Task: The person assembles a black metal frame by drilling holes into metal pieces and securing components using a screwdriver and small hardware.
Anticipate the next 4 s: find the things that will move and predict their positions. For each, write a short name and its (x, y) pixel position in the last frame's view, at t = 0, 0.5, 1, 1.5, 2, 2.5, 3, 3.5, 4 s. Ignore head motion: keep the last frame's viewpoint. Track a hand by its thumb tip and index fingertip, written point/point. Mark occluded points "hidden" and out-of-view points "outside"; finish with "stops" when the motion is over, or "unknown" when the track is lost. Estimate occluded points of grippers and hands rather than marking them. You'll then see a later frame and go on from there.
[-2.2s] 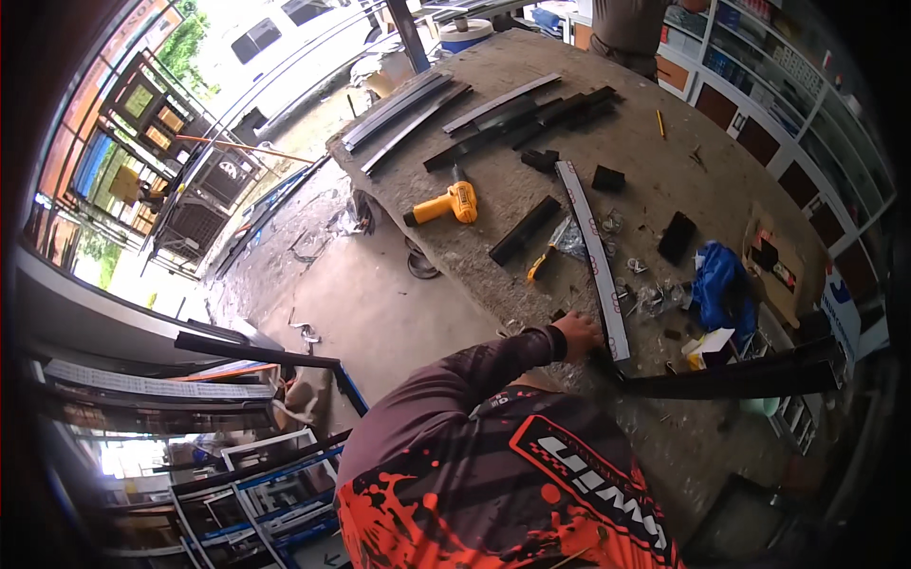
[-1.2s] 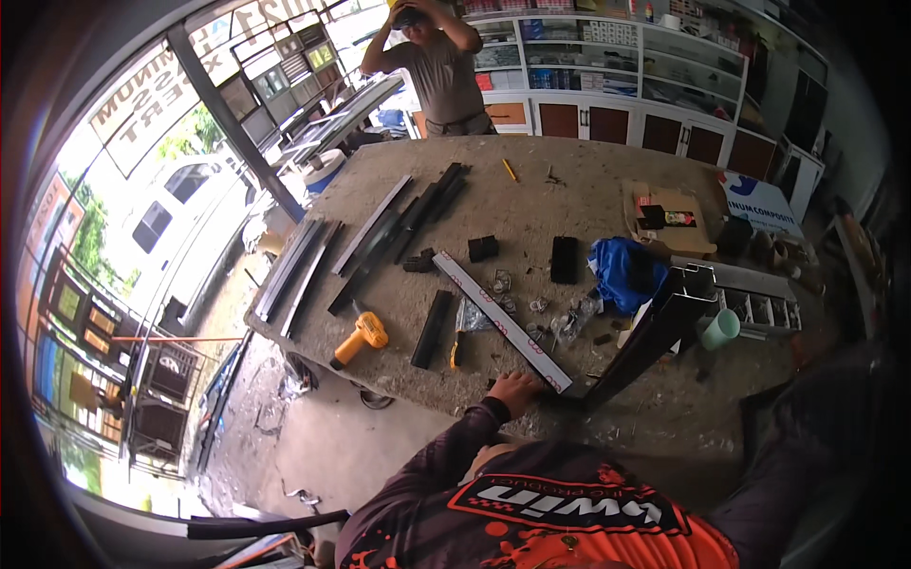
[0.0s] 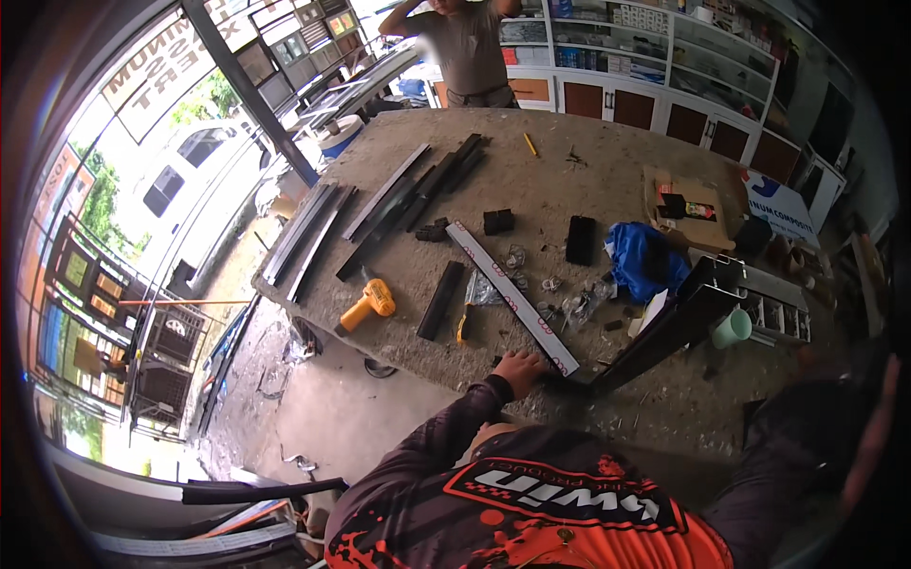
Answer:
black L-shaped metal frame: (662, 334) (671, 340) (654, 334) (663, 361) (602, 454) (603, 487) (657, 389) (633, 371) (633, 371)
long black profile with white film: (512, 296) (512, 296) (512, 296) (512, 296) (512, 296) (512, 296) (522, 294) (467, 273) (541, 363)
left hand: (532, 380)/(541, 369) (537, 383)/(546, 368) (443, 341)/(434, 322) (468, 361)/(483, 304) (480, 361)/(502, 348) (515, 359)/(536, 328) (480, 242)/(467, 247) (432, 229)/(437, 233) (447, 247)/(441, 236)
right hand: (770, 416)/(844, 273) (644, 322)/(663, 310) (630, 346)/(646, 328) (658, 354)/(646, 366) (603, 474)/(631, 446) (582, 446)/(612, 471) (586, 419)/(624, 411) (479, 357)/(516, 324) (513, 405)/(528, 396)

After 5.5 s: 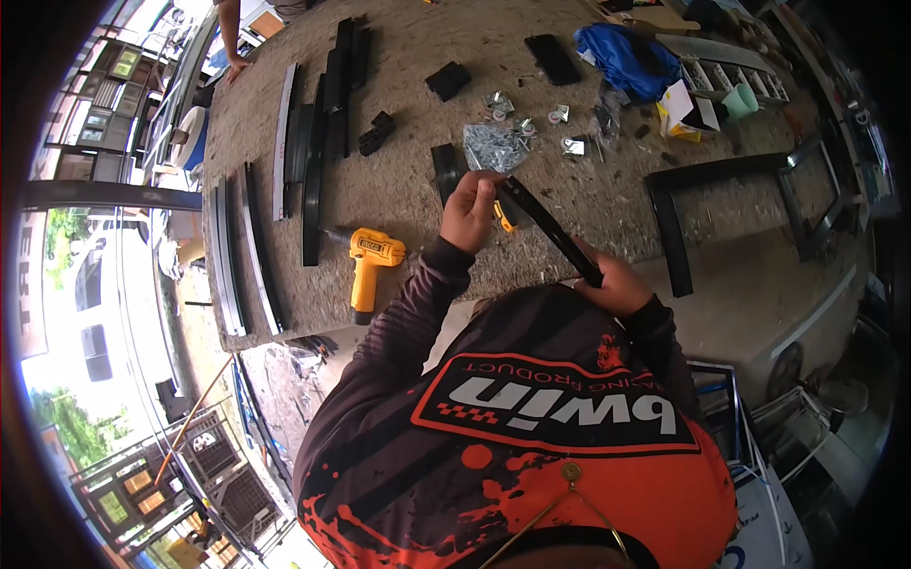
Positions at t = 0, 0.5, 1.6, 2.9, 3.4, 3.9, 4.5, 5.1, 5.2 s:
black L-shaped metal frame: (705, 172) (705, 172) (754, 220) (791, 384) (777, 313) (750, 309) (741, 310) (734, 285) (744, 289)
long black profile with white film: (548, 228) (556, 225) (613, 306) (630, 205) (629, 189) (644, 195) stops
small metal roller with white wheel: (572, 145) (572, 145) (572, 145) (572, 145) (572, 145) (572, 145) (568, 136) (684, 286) (700, 293)
left hand: (487, 182)/(500, 182) (545, 219)/(513, 173) (581, 272)/(556, 223) (521, 182)/(521, 185) (540, 164)/(537, 177) (557, 153)/(550, 155) (561, 135)/(563, 140) (676, 296)/(677, 266) (689, 303)/(690, 272)
right hand: (581, 287)/(575, 239) (578, 280)/(582, 231) (715, 282)/(723, 280) (780, 373)/(770, 374) (761, 331)/(752, 318) (733, 313)/(724, 310) (706, 300)/(701, 296) (682, 292)/(706, 276) (691, 301)/(723, 283)

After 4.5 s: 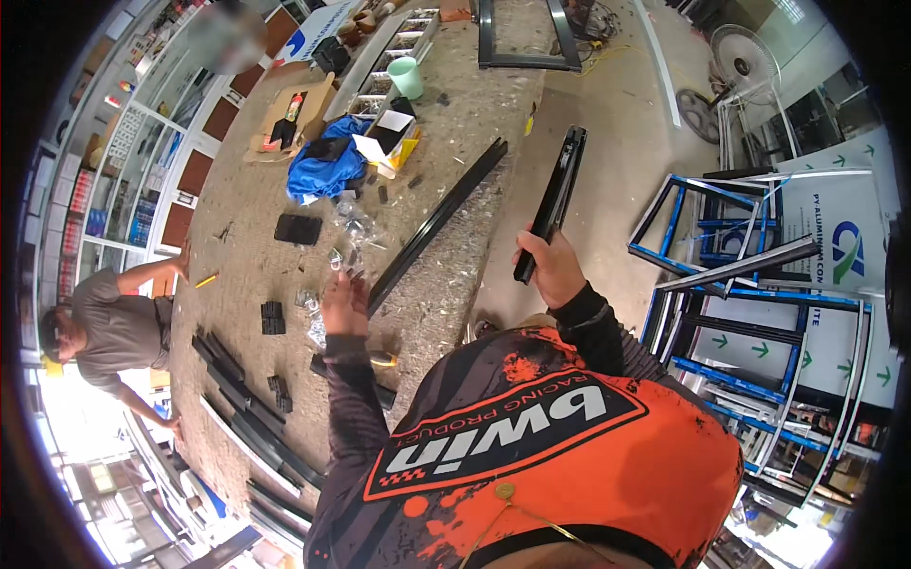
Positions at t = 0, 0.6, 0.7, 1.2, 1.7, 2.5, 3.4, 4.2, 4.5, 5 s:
black L-shaped metal frame: (558, 192) (532, 190) (537, 182) (594, 175) (628, 168) (608, 147) (577, 159) (548, 166) (561, 160) (587, 172)
yellow and black screwdriver: (382, 358) (382, 358) (382, 358) (382, 358) (382, 358) (382, 358) (368, 364) (449, 302) (447, 308) (433, 303)
small metal roller with white wheel: (346, 273) (467, 279) (484, 263) (568, 254) (605, 242) (596, 231) (555, 204) (501, 223) hidden hidden
left hand: (343, 278)/(349, 277) (475, 288)/(450, 274) (490, 276)/(462, 263) (574, 259)/(542, 258) (606, 267)/(595, 253) (594, 260)/(584, 238) (395, 368)/(380, 361) (439, 341)/(432, 304) (432, 338)/(434, 313) (403, 330)/(402, 317)
right hand: (523, 234)/(523, 234) (502, 258)/(496, 228) (512, 255)/(501, 220) (570, 215)/(562, 222) (616, 221)/(603, 216) (593, 208)/(584, 187) (557, 175)/(555, 183) (506, 194)/(507, 199) (501, 224)/(502, 206) (508, 223)/(518, 205)

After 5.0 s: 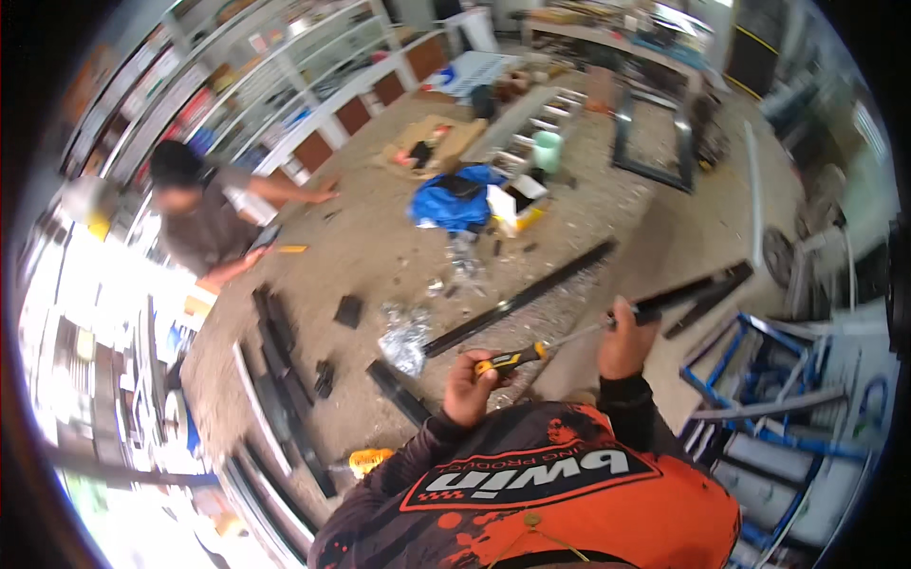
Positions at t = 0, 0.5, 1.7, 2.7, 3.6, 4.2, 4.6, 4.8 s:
black L-shaped metal frame: (690, 292) (700, 281) (653, 267) (672, 278) (725, 214) (737, 196) (722, 204) (713, 208)
long black profile with white film: (521, 297) (521, 297) (521, 297) (521, 297) (681, 286) (676, 288) (673, 298) (667, 300)
yellow and black screwdriver: (530, 353) (534, 348) (531, 367) (348, 368) stops
left hand: (494, 365)/(495, 354) (484, 349)/(504, 363) (474, 379)/(490, 405) (476, 326)/(454, 324) (690, 301)/(686, 265) (684, 304)/(684, 267) (677, 309)/(681, 279) (674, 313)/(676, 281)
right hand: (615, 312)/(628, 300) (625, 293)/(644, 281) (602, 298)/(609, 288) (663, 284)/(655, 292) (723, 220)/(718, 225) (727, 215)/(719, 217) (714, 234)/(699, 231) (703, 244)/(689, 235)

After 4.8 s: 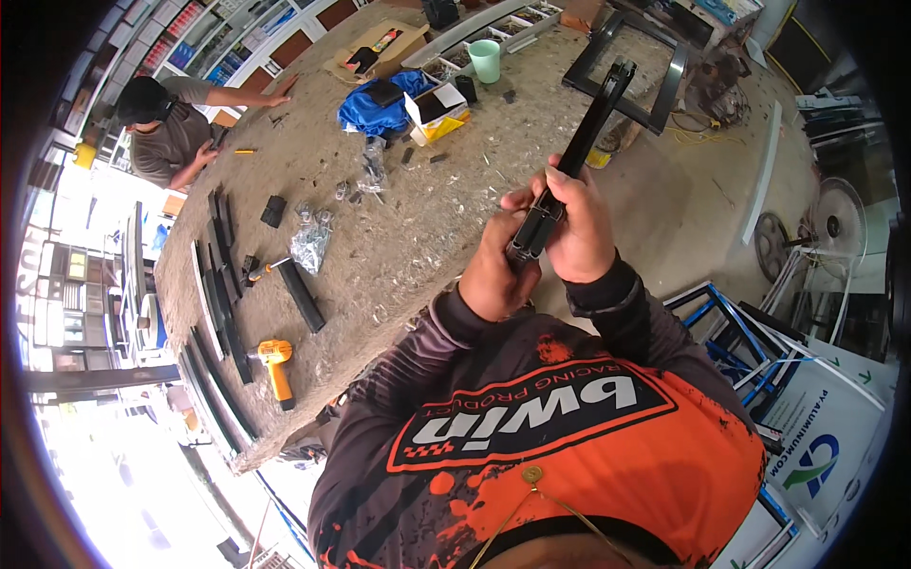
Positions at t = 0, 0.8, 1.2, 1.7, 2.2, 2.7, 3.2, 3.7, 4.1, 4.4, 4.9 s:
black L-shaped metal frame: (591, 128) (277, 126) (223, 87) (226, 86) (175, 106) (187, 176) (208, 192) (206, 186) (212, 158) (192, 146) (218, 99)
long black profile with white film: (528, 238) (349, 138) (278, 173) (277, 177) (297, 145) (342, 149) (359, 215) (373, 231) (371, 239) (356, 243) (359, 262)
small yellow and white cardboard box: (437, 112) (437, 112) (437, 112) (437, 112) (437, 112) (437, 112) (437, 112) (437, 112) (437, 112) (418, 105) (424, 139)
left hand: (530, 255)/(525, 217) (333, 181)/(261, 151) (269, 206)/(203, 177) (261, 207)/(203, 172) (271, 222)/(222, 177) (275, 226)/(213, 181) (361, 278)/(353, 261) (375, 279)/(375, 276) (431, 185)/(437, 173) (444, 118)/(444, 105) (424, 147)/(425, 146)
right hand: (557, 174)/(549, 160) (251, 66)/(249, 88) (183, 126)/(208, 129) (199, 133)/(228, 126) (202, 220)/(188, 156) (209, 217)/(182, 157) (215, 239)/(208, 168) (215, 263)/(209, 178) (227, 258)/(218, 183) (207, 279)/(212, 195) (202, 256)/(215, 192)

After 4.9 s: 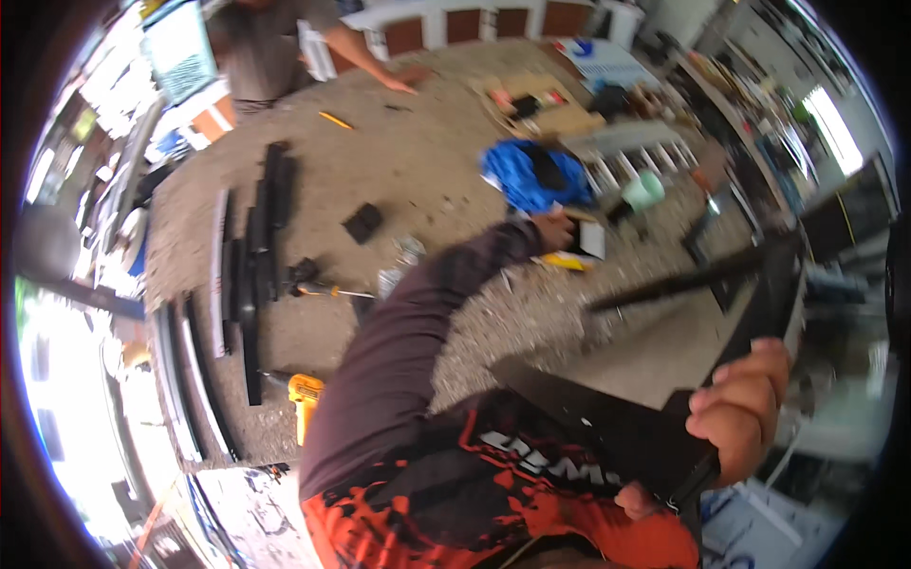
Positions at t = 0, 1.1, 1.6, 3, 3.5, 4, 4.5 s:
black L-shaped metal frame: (726, 270) (775, 318) (780, 350) (795, 332) (803, 349) (805, 351) (796, 381)
long black profile with white film: (598, 422) (632, 459) (643, 460) (553, 440) (556, 446) (552, 453) (551, 455)
small yellow and white cardboard box: (572, 242) (566, 263) (570, 264) hidden hidden hidden hidden
left hand: (560, 242)/(560, 241) (551, 246)/(546, 251) (549, 244)/(546, 246) (587, 412)/(589, 400) (597, 402)/(594, 377) (559, 391)/(600, 425) (565, 412)/(585, 431)
right hand: (625, 476)/(703, 425) (611, 512)/(703, 440) (609, 495)/(705, 429) (582, 424)/(684, 339) (582, 441)/(687, 344) (585, 436)/(685, 344) (588, 435)/(697, 363)

